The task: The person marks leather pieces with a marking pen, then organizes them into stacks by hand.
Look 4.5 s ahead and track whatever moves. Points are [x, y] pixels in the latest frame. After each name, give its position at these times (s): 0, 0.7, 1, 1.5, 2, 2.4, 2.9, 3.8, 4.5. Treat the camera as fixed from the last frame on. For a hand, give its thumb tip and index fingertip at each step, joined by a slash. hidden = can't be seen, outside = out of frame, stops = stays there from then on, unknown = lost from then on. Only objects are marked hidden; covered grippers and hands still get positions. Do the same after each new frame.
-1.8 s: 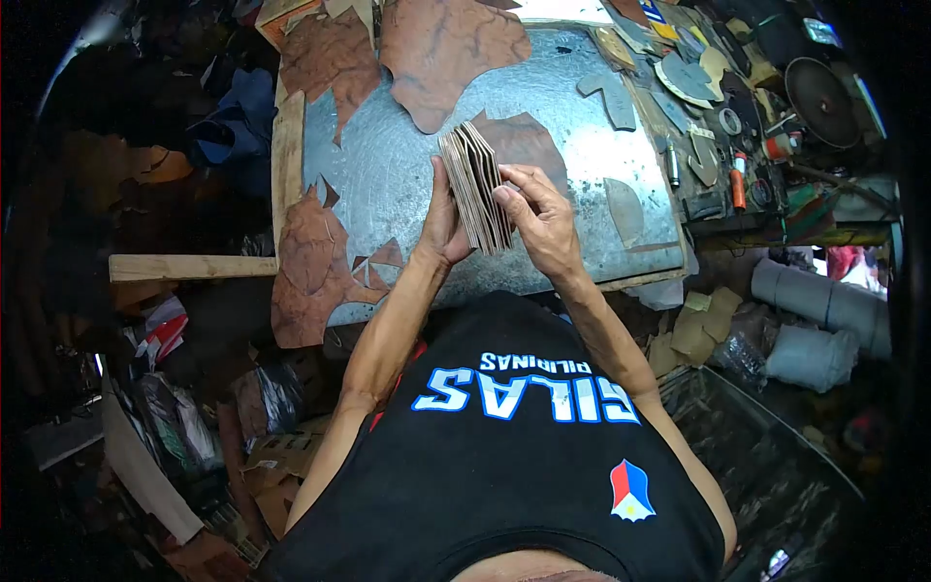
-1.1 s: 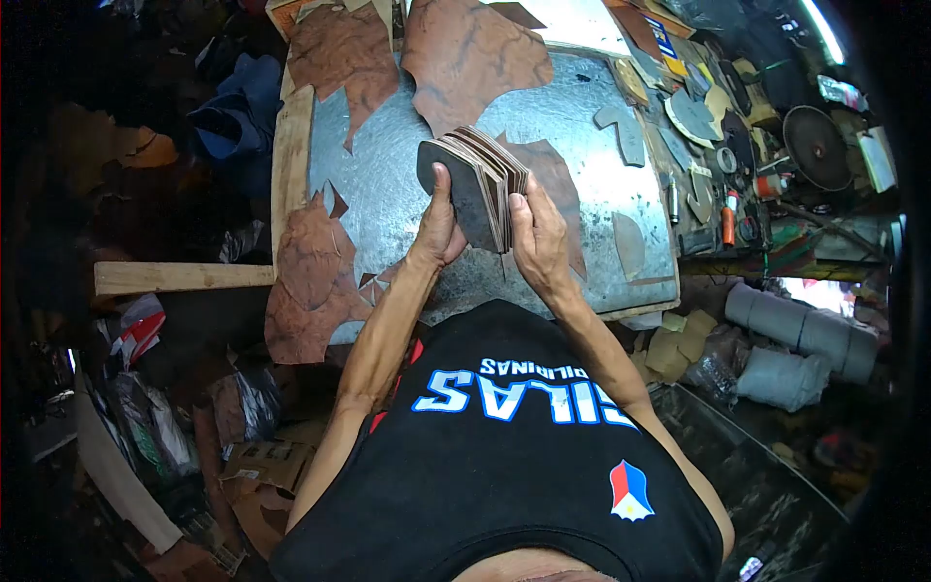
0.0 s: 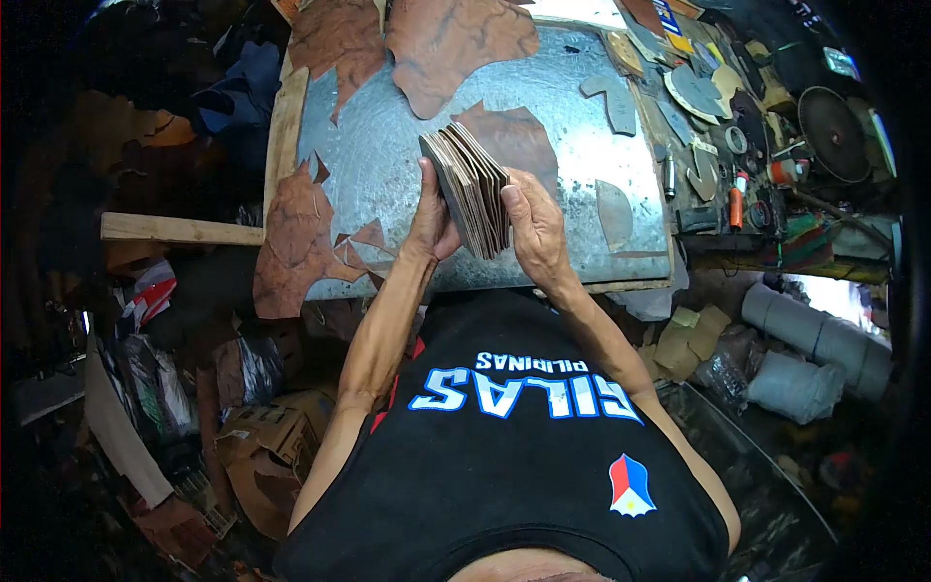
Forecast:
stack of grey-backed leather pieces: [458, 195] [504, 198] [488, 197] [447, 188] [437, 183] [439, 190] [439, 178] [446, 181] [499, 169]
left hand: [415, 159]/[479, 163] [454, 156]/[521, 160] [436, 157]/[506, 160] [407, 150]/[473, 145] [408, 146]/[467, 141] [410, 152]/[470, 146] [412, 141]/[472, 140] [410, 141]/[479, 144] [478, 144]/[517, 149]
right hand: [508, 191]/[495, 170] [545, 204]/[554, 179] [527, 203]/[537, 177] [480, 193]/[483, 169] [452, 201]/[464, 164] [449, 205]/[470, 167] [457, 191]/[472, 158] [470, 194]/[481, 162] [546, 189]/[557, 150]

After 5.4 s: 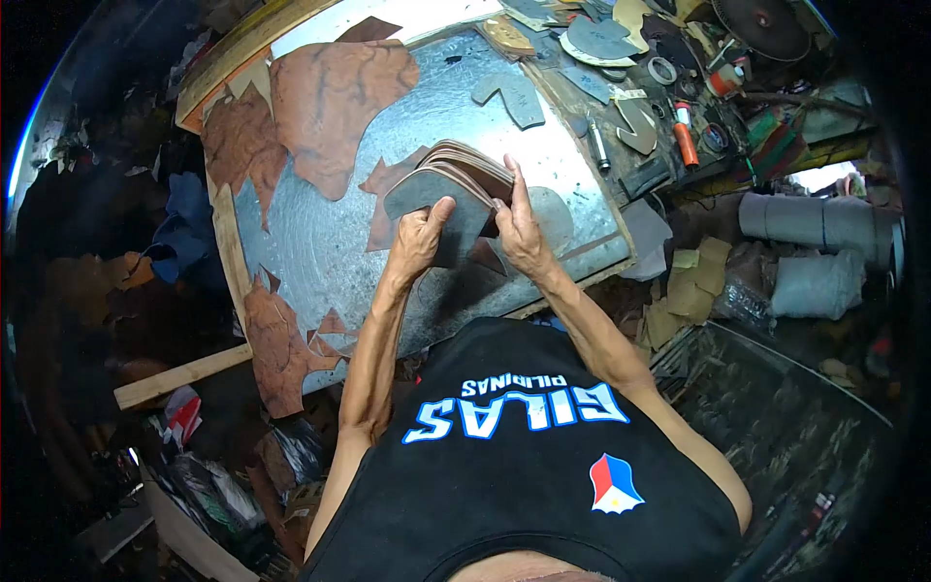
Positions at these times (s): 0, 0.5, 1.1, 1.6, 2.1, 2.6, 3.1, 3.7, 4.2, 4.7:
stack of grey-backed leather pieces: [439, 204] [430, 228] [423, 250] [416, 223] [422, 238] [409, 223] [389, 236] [393, 277] [390, 270] [383, 246]
stack of brown leather pieces: [484, 172] [514, 81] [507, 95] stops
left hand: [448, 197]/[455, 217] [423, 209]/[448, 225] [408, 233]/[433, 246] [423, 212]/[437, 216] [415, 242]/[425, 215] [411, 238]/[426, 236] [392, 244]/[390, 239] [391, 256]/[397, 253] [385, 258]/[392, 250] [376, 244]/[382, 234]
right hand: [502, 201]/[511, 158] [531, 76]/[525, 57] [519, 83]/[524, 73] [476, 174]/[475, 157] [448, 254]/[444, 222] [429, 262]/[434, 232] [389, 278]/[401, 221] [406, 238]/[373, 225] [396, 233]/[372, 205] [384, 264]/[390, 228]

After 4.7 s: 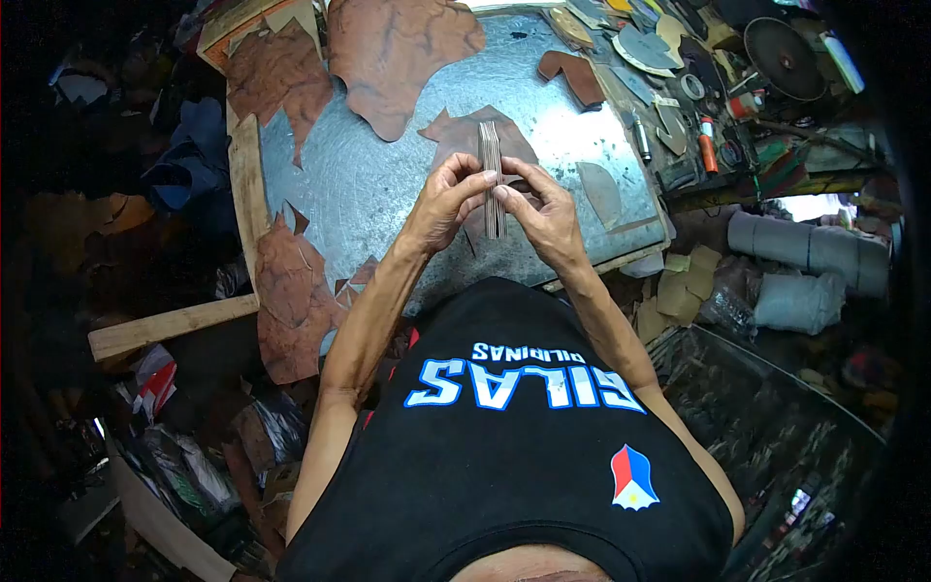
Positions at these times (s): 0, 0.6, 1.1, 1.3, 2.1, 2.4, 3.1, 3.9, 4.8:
stack of grey-backed leather pieces: [492, 178] [494, 177] [497, 174] [496, 173] [501, 166] [497, 163] [505, 170] [533, 170] [515, 172]
left hand: [487, 173]/[485, 167] [487, 176]/[485, 164] [487, 174]/[483, 161] [483, 173]/[480, 161] [484, 174]/[479, 159] [483, 175]/[477, 159] [499, 177]/[483, 158] [534, 175]/[516, 163] [519, 172]/[500, 168]
right hand: [497, 194]/[501, 161] [510, 189]/[502, 162] [508, 190]/[507, 166] [510, 190]/[509, 164] [503, 194]/[511, 166] [506, 192]/[508, 166] [528, 194]/[520, 169] [550, 187]/[547, 158] [532, 186]/[522, 157]

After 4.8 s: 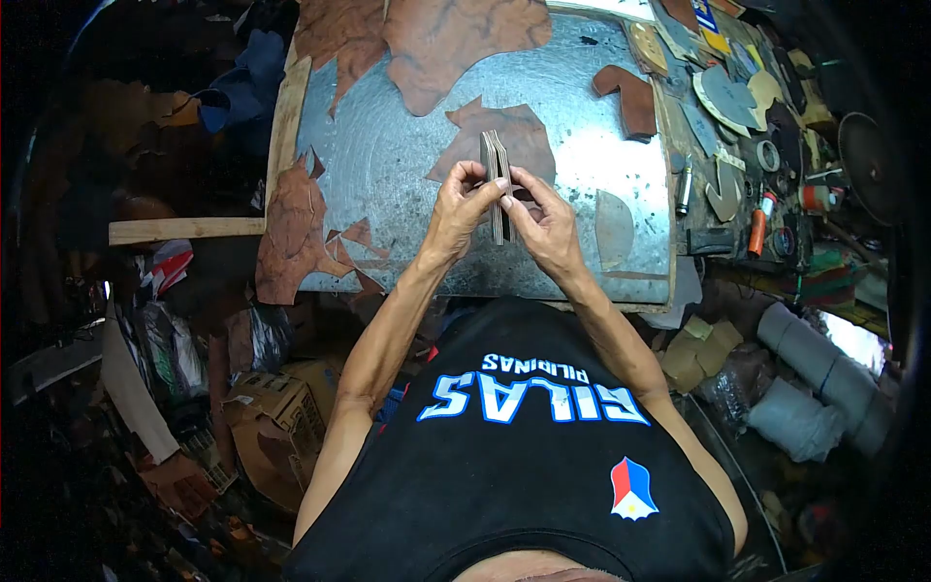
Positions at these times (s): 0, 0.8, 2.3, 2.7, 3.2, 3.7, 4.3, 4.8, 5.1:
stack of grey-backed leather pieces: [496, 182] [469, 226] [504, 235] [528, 210] [516, 165] [517, 157] hidden hidden hidden
stack of brown leather pieces: [631, 96] [631, 96] [631, 96] [631, 96] [631, 96] [623, 79] [626, 90] [627, 104] [627, 101]
left hand: [498, 183]/[488, 174] [500, 216]/[492, 200] [518, 222]/[514, 208] [530, 234]/[516, 207] [489, 209]/[495, 182] [484, 210]/[484, 179] [603, 74]/[580, 55] [610, 87]/[597, 61] [610, 87]/[597, 63]
right hand: [507, 201]/[509, 169] [499, 234]/[511, 204] [517, 246]/[529, 220] [561, 230]/[572, 210] [632, 169]/[638, 160] [636, 84]/[657, 79] [638, 98]/[654, 93] [640, 98]/[651, 95] [641, 91]/[658, 80]

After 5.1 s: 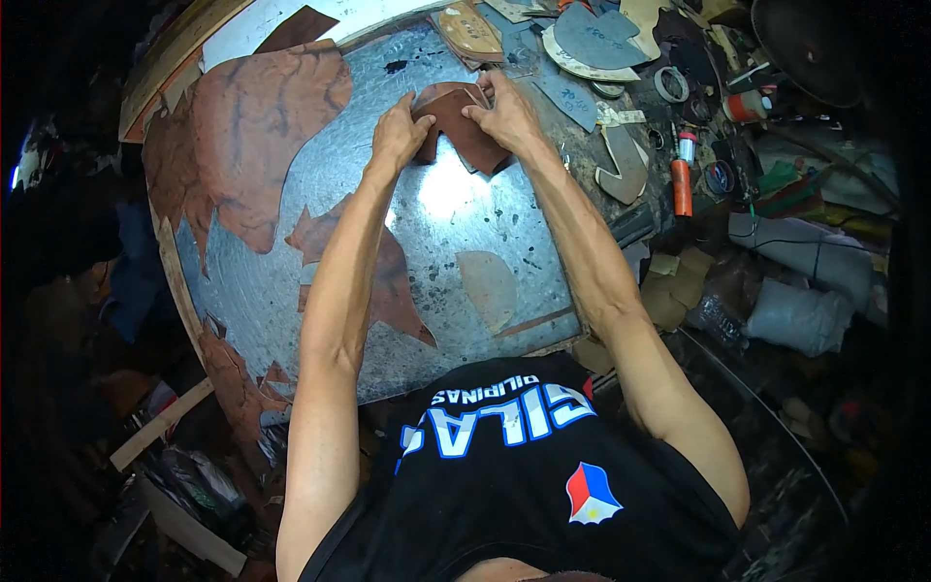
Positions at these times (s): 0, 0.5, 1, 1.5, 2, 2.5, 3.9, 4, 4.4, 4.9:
stack of brown leather pieces: [460, 122] [391, 198] [350, 204] stops
grey L-shaped cutout: hidden [464, 120] [462, 124] [458, 143] [467, 143] [437, 116] [340, 114] stops
brown notched leather piece: hidden hidden hidden [479, 120] [486, 128] [486, 128] [391, 140] [379, 165] [418, 267] [367, 287]
brown notched leather piece: hidden hidden hidden hidden hidden hidden [461, 154] [492, 127] [502, 225] [498, 242]
left hand: [431, 119]/[409, 94] [380, 203]/[379, 188] [330, 209]/[311, 204] [462, 196]/[437, 153] [484, 198]/[448, 140] [450, 171]/[413, 128] [387, 148]/[389, 154] [379, 167]/[387, 174] [446, 281]/[451, 273] [451, 291]/[437, 259]
right hand: [466, 108]/[484, 80] [413, 188]/[419, 163] [459, 125]/[482, 88] [490, 136]/[489, 128] [568, 180]/[576, 176] [517, 139]/[522, 131] [482, 144]/[481, 137] [517, 134]/[521, 122] [512, 252]/[508, 238] [522, 268]/[511, 261]

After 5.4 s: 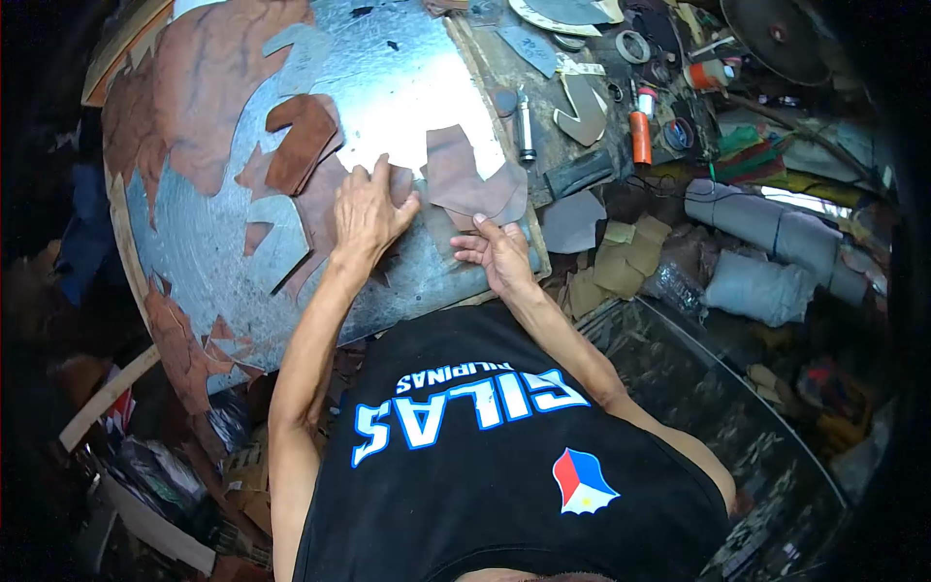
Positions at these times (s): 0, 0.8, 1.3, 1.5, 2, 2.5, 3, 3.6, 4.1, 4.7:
brown notched leather piece: [381, 186] [366, 190] [366, 190] [366, 190] [366, 190] [366, 190] [366, 190] [366, 187] [366, 217] [366, 217]
brown notched leather piece: [473, 180] [458, 183] [457, 179] [456, 178] [452, 178] [449, 173] [444, 171] [452, 172] [461, 189] [468, 190]
white marking pen: hidden hidden [581, 114] [578, 108] [518, 174] [450, 201] [473, 204] [488, 224] [550, 183] [498, 220]
V-shaped cardboard template: [583, 109] [587, 101] [609, 77] [602, 91] stops
left hand: [411, 196]/[383, 153] [475, 231]/[460, 177] unknown
right hand: [479, 216]/[468, 214] [571, 132]/[586, 120] [612, 101]/[621, 92] [582, 120]/[588, 123] [500, 181]/[503, 173] [444, 208]/[441, 196] [457, 214]/[457, 211] [477, 226]/[475, 222] [540, 184]/[526, 182] [496, 222]/[492, 191]

